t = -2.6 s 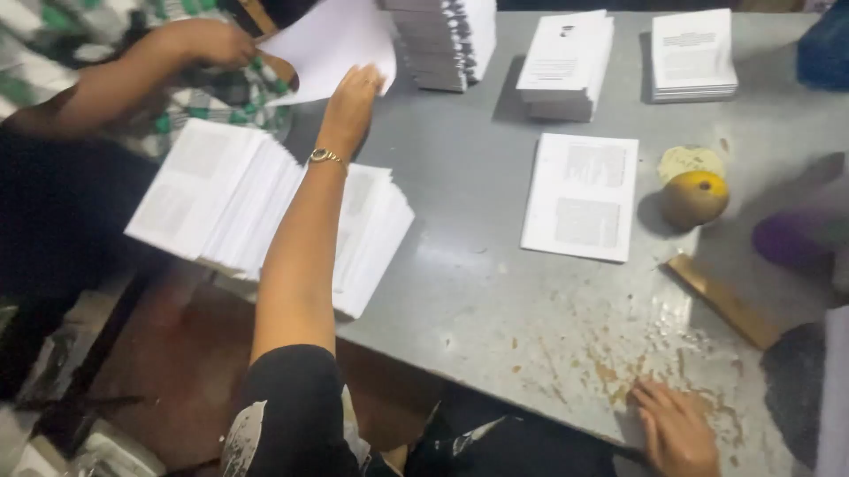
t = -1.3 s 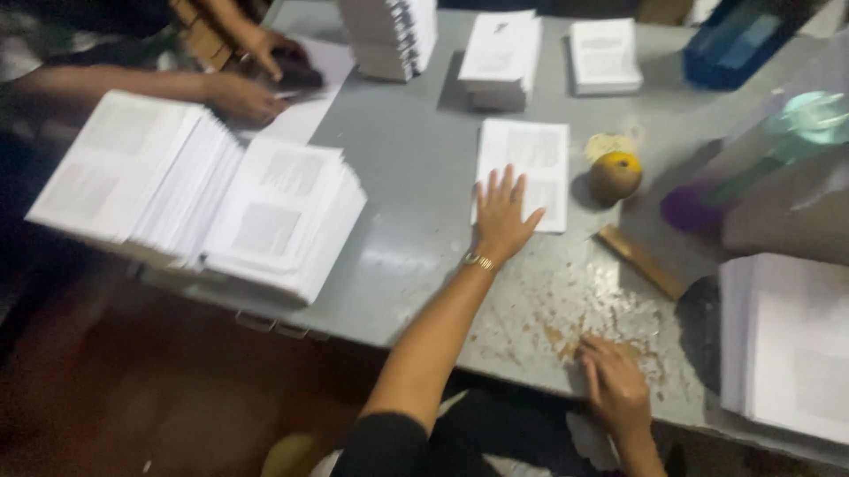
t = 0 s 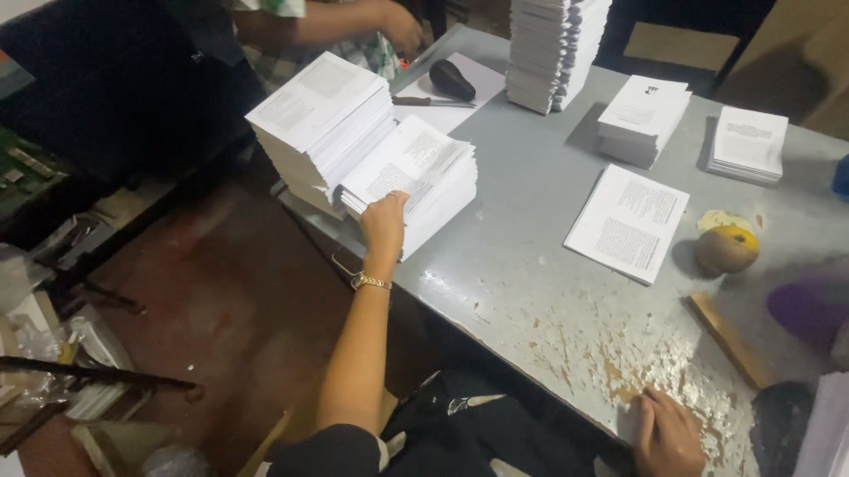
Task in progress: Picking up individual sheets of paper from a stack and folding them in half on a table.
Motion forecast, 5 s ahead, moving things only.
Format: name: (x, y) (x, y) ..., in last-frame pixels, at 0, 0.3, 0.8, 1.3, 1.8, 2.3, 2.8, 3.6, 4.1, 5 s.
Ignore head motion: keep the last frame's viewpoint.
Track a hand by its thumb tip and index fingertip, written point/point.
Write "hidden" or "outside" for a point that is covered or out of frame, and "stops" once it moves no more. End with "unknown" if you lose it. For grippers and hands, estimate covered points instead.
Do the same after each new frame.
folded printed sheet with wallet picture: (405, 162) (407, 162) (407, 162) (407, 164) (531, 321) (535, 320) (553, 309) (572, 384) (569, 376) (642, 211)
left hand: (407, 198)/(404, 199) (407, 205)/(406, 197) (406, 206)/(406, 198) (397, 207)/(395, 192) (535, 409)/(533, 366) (540, 410)/(536, 351) (525, 337)/(527, 334) (516, 340)/(525, 320) (521, 353)/(524, 329) (611, 257)/(635, 244)
right hand: (646, 402)/(640, 395) (643, 405)/(642, 394) (644, 404)/(643, 394) (644, 404)/(642, 393) (639, 400)/(635, 396) (637, 401)/(634, 399) (640, 398)/(638, 392) (649, 415)/(671, 397) (649, 421)/(674, 409) (682, 424)/(677, 412)

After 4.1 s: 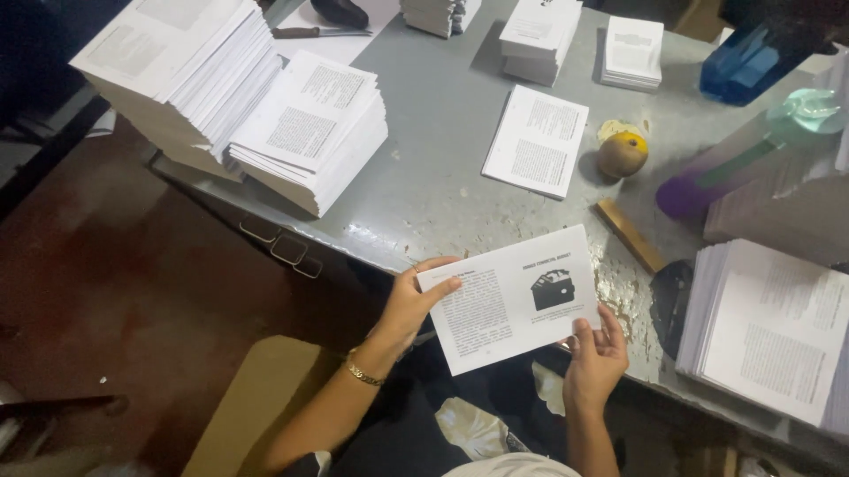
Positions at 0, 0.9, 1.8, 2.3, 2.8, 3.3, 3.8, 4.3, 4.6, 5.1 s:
folded printed sheet with wallet picture: (508, 298) (554, 127) (544, 134) stops
folded printed sheet with wallet picture: (306, 110) (306, 110) (306, 110) (305, 102) (295, 104) (308, 106) (426, 186) (517, 282) stops
left hand: (461, 286)/(460, 263) (531, 178)/(551, 161) (334, 138)/(320, 125) (327, 141)/(315, 148) (295, 124)/(295, 161) (314, 146)/(308, 143) (357, 202)/(338, 189) (471, 313)/(468, 278) (456, 324)/(466, 283) (460, 297)/(463, 271)
right hand: (579, 321)/(598, 306) (606, 317)/(601, 308) (600, 314)/(594, 306) (601, 315)/(595, 305) (602, 312)/(596, 302) (604, 310)/(596, 303) (603, 317)/(598, 306) (540, 317)/(547, 295) (554, 312)/(562, 288) (557, 312)/(568, 288)

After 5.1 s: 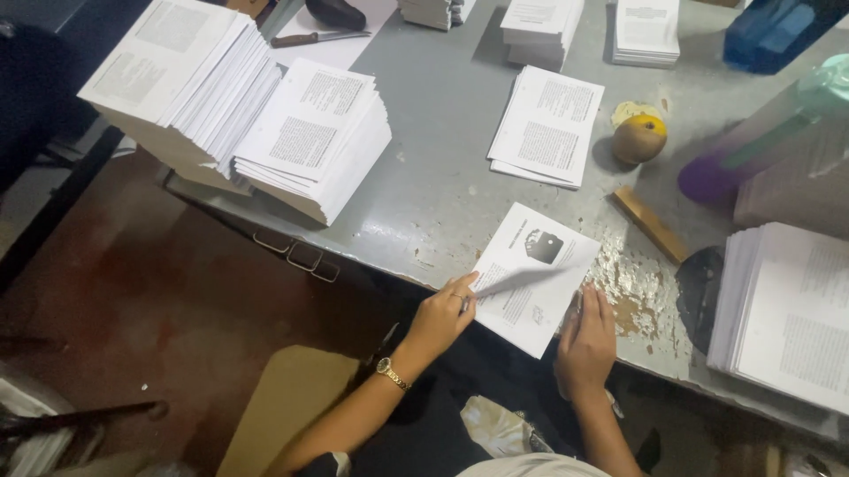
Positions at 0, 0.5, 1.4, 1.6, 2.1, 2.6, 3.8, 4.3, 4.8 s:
folded printed sheet with wallet picture: (531, 280) (508, 277) (546, 292) (534, 277) (549, 75) (555, 118) (539, 132) stops
folded printed sheet with wallet picture: (306, 117) (306, 117) (306, 117) (306, 117) (306, 117) (306, 117) (308, 111) (308, 112) (364, 145)
left hand: (474, 302)/(475, 275) (424, 282)/(436, 272) (509, 314)/(491, 295) (497, 297)/(476, 276) (540, 153)/(565, 135) (560, 186)/(570, 170) (328, 155)/(318, 155) (336, 151)/(322, 159) (302, 185)/(314, 181)
right hand: (575, 314)/(586, 288) (528, 319)/(535, 293) (603, 308)/(598, 294) (604, 307)/(598, 289) (603, 311)/(600, 295) (607, 309)/(601, 292) (603, 304)/(597, 289) stops

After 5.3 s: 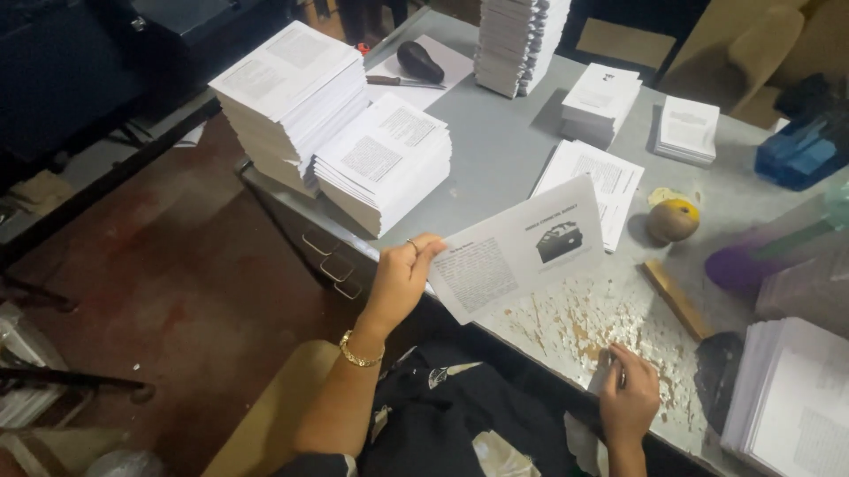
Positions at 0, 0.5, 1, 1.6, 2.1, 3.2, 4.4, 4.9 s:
folded printed sheet with wallet picture: (517, 248) (541, 336) (534, 331) (540, 326) (539, 328) (521, 333) (565, 328) (563, 317)
left hand: (440, 247)/(450, 257) (489, 312)/(491, 297) (485, 306)/(470, 283) (487, 303)/(487, 290) (489, 297)/(487, 283) (484, 358)/(485, 358) (567, 365)/(569, 330) (576, 365)/(574, 327)
right hand: (617, 366)/(611, 349) (628, 360)/(657, 342) (585, 360)/(599, 337) (596, 364)/(614, 341) (588, 373)/(593, 369) (555, 410)/(563, 378) (575, 381)/(590, 365) unknown

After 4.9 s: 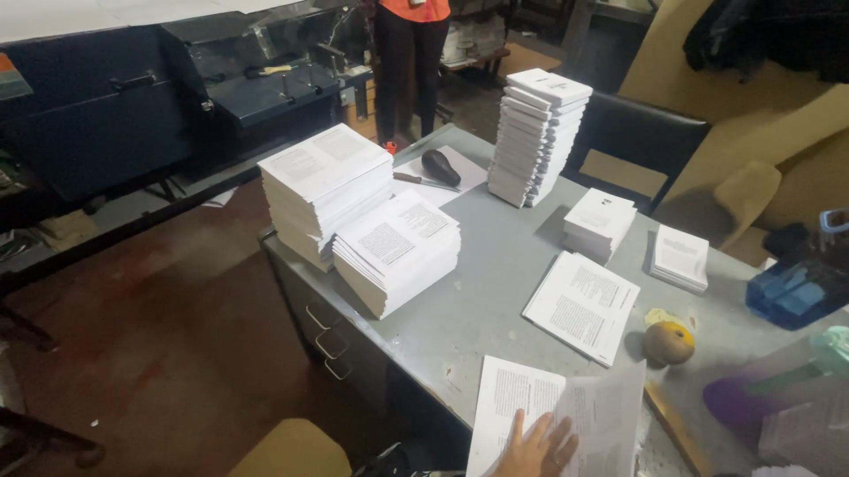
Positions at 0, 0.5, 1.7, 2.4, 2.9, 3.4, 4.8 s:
folded printed sheet with wallet picture: (564, 421) (536, 410) (526, 435) (527, 429) (526, 453) (526, 456) (565, 404)
left hand: outside/(575, 436) outside (491, 423)/(480, 416) (486, 424)/(474, 414) (461, 438)/(451, 436) (468, 441)/(466, 438) (525, 391)/(512, 375)

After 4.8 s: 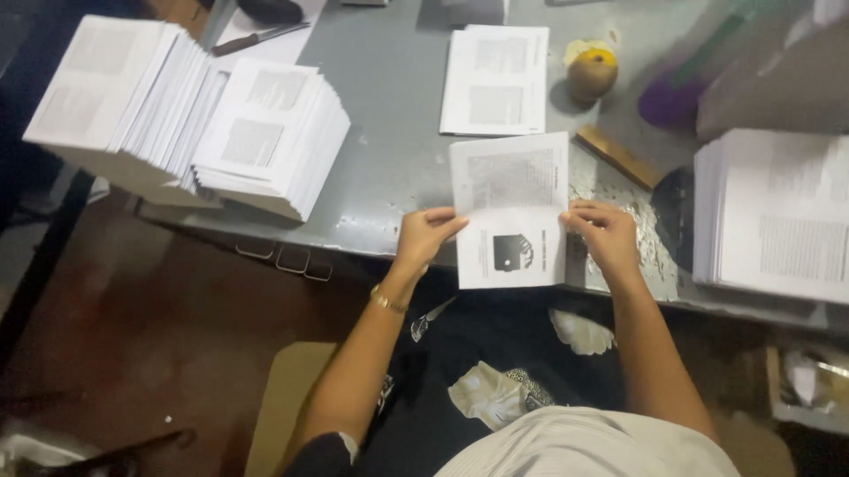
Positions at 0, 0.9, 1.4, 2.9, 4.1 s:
flat wooden folding stick: (618, 156) (618, 156) (618, 156) (618, 156) (590, 244)
left hand: (470, 219)/(455, 209) (472, 208)/(462, 200) (472, 205)/(461, 196) (535, 236)/(538, 225) (531, 233)/(527, 199)
right hand: (562, 218)/(566, 212) (556, 214)/(561, 209) (556, 213)/(558, 209) (554, 228)/(552, 226) (573, 247)/(550, 238)

